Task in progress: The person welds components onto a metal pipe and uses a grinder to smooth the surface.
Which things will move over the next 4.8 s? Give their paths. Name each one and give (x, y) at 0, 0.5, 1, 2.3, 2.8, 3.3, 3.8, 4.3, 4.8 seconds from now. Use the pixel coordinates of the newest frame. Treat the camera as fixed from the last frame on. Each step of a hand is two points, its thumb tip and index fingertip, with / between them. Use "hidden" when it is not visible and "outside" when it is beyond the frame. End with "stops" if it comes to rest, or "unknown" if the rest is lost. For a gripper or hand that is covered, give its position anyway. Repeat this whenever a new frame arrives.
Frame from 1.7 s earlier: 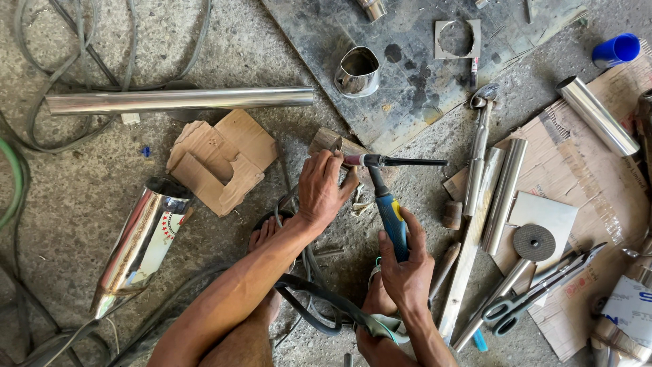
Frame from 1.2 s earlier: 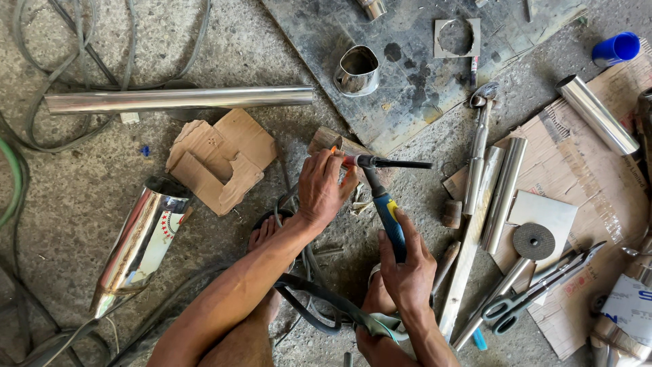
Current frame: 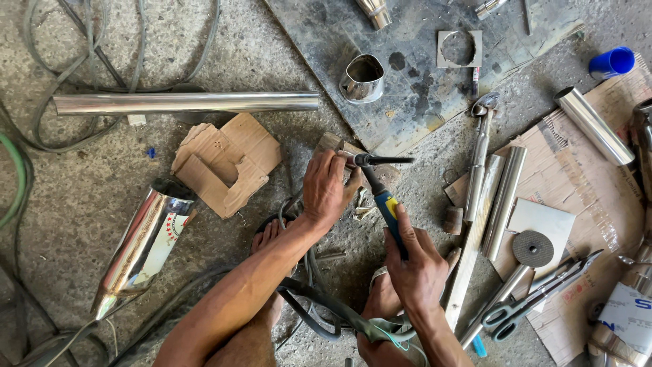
blue-handled TIG welding torch: (388, 207) (390, 210) (402, 190) (403, 205) (411, 204) (418, 198) (450, 185) (440, 183) (438, 181)
left hand: (357, 166)/(347, 164) (340, 210)/(307, 179) (327, 213)/(307, 180) (322, 215)/(312, 177) (323, 213)/(310, 172) (324, 209)/(309, 168) stops
right hand: (388, 232)/(403, 208) (390, 233)/(404, 209) (396, 216)/(408, 184) (405, 228)/(411, 206) (400, 227)/(417, 199) (417, 218)/(433, 192) (449, 198)/(454, 186) (448, 191)/(435, 195) (438, 191)/(436, 177)

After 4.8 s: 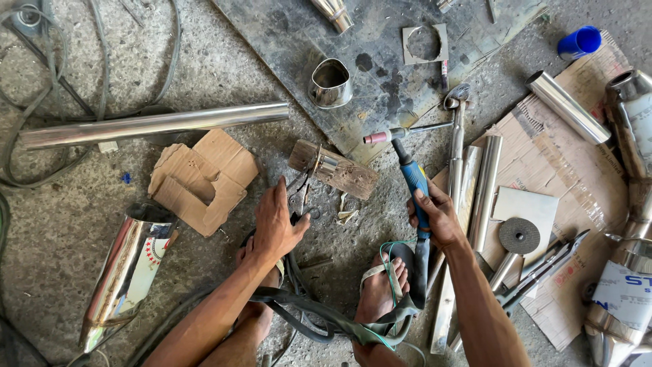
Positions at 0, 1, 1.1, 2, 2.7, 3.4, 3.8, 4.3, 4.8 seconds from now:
wooden block: (341, 173) (341, 173) (341, 173) (341, 173) (346, 178) (362, 198) (363, 211) (370, 213) (371, 211)
short steel pipe with flange: (324, 163) (324, 163) (324, 163) (324, 163) (328, 165) (305, 160) (329, 166) (344, 175) (342, 175)
metal ground clamp with cable: (303, 193) (303, 193) (303, 193) (303, 193) (303, 193) (289, 202) (297, 202) (307, 206) (304, 206)
left hand: (306, 219)/(283, 178) (310, 206)/(276, 163) (309, 200)/(278, 159) (294, 202)/(257, 154) (318, 188)/(323, 142) (303, 184)/(296, 141) (326, 183)/(327, 144) (340, 193)/(343, 152) (343, 192)/(337, 162)
right hand: (416, 190)/(414, 176) (446, 195)/(448, 190) (466, 199)/(474, 193) (338, 182)/(358, 176) (354, 203)/(369, 167) (360, 232)/(391, 222) (364, 251)/(396, 231) (351, 248)/(391, 235) (357, 247)/(389, 237)

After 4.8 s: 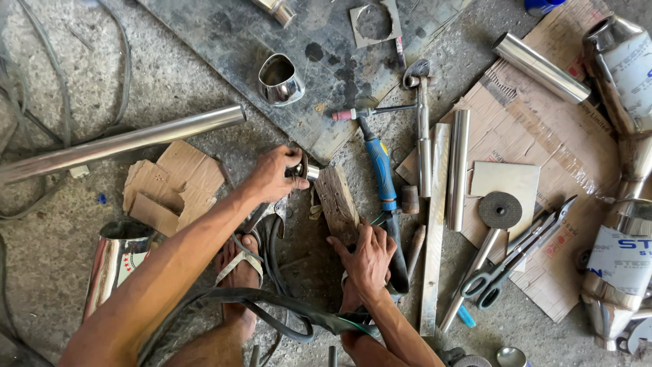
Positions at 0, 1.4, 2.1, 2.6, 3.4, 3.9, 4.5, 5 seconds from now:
blue-handled TIG welding torch: (380, 162) (381, 210) (364, 236) (360, 233) (358, 229) (354, 230) (346, 230) (346, 229)
left hand: (309, 189)/(302, 159) (314, 170)/(297, 162) (318, 172)/(290, 165) (303, 179)/(303, 179) (304, 177)/(300, 181) (307, 176)/(303, 178) stops
right hand: (329, 242)/(360, 229) (372, 229)/(393, 201) (357, 256)/(373, 236) (354, 253)/(368, 234) (352, 249)/(365, 231) (348, 252)/(362, 232) (341, 251)/(352, 233) (341, 252)/(352, 232)

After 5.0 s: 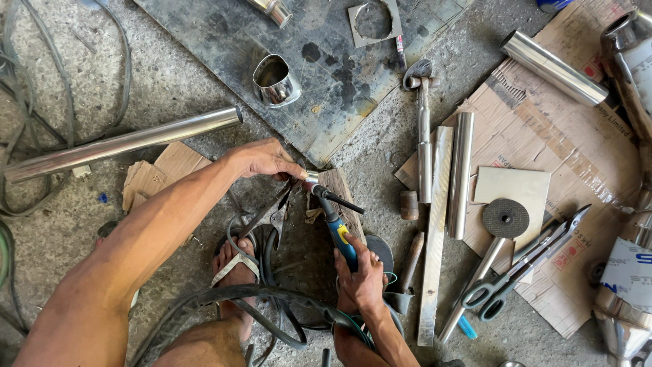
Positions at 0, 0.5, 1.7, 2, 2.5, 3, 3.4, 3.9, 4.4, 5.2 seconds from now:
blue-handled TIG welding torch: (340, 233) (346, 233) (390, 230) (400, 248) (389, 211) (385, 186) (373, 202) (373, 202) (373, 202) (395, 184)
short steel pipe with flange: (310, 176) (310, 177) (300, 215) (285, 240) (266, 182) (275, 215) (287, 210) (297, 225) (285, 196) (285, 170)
metal ground clamp with cable: (278, 209) (278, 210) (279, 228) (273, 217) (262, 198) (286, 196) (300, 195) (289, 190) (266, 169) (272, 143)
left hand: (302, 176)/(298, 177) (303, 175)/(298, 177) (299, 235)/(291, 200) (277, 267)/(272, 227) (278, 206)/(250, 177) (268, 230)/(253, 189) (229, 235)/(233, 197) (246, 279)/(206, 176) (268, 198)/(246, 152) (269, 163)/(261, 123)
right hand: (337, 256)/(348, 236) (340, 255)/(356, 236) (389, 241)/(404, 227) (400, 264)/(418, 243) (399, 219)/(414, 204) (379, 200)/(409, 183) (304, 210)/(298, 175) (284, 227)/(296, 232) (258, 206)/(265, 205) (387, 202)/(412, 191)

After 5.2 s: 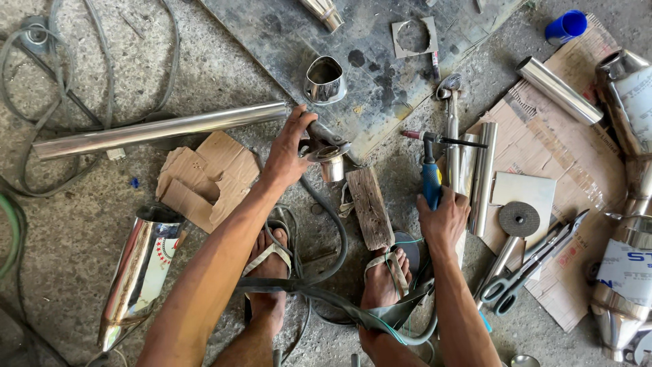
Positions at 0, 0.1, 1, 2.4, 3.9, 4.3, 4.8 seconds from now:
blue-handled TIG welding torch: (432, 180) (436, 178) (430, 233) (417, 222) stops
short steel pipe with flange: (331, 163) (336, 162) (361, 167) stops
metal ground clamp with cable: (322, 137) (325, 137) (346, 145) stops
left hand: (313, 157)/(317, 117) (317, 155)/(320, 118) (333, 162)/(339, 127) (330, 166)/(340, 127) (332, 165)/(340, 126) (340, 164)/(342, 125) (332, 165)/(340, 126)
right hand: (418, 200)/(442, 190) (426, 196)/(448, 187) (415, 252)/(441, 237) (403, 243)/(425, 225) (404, 244)/(427, 228) (403, 242)/(428, 222) (404, 244)/(427, 228)

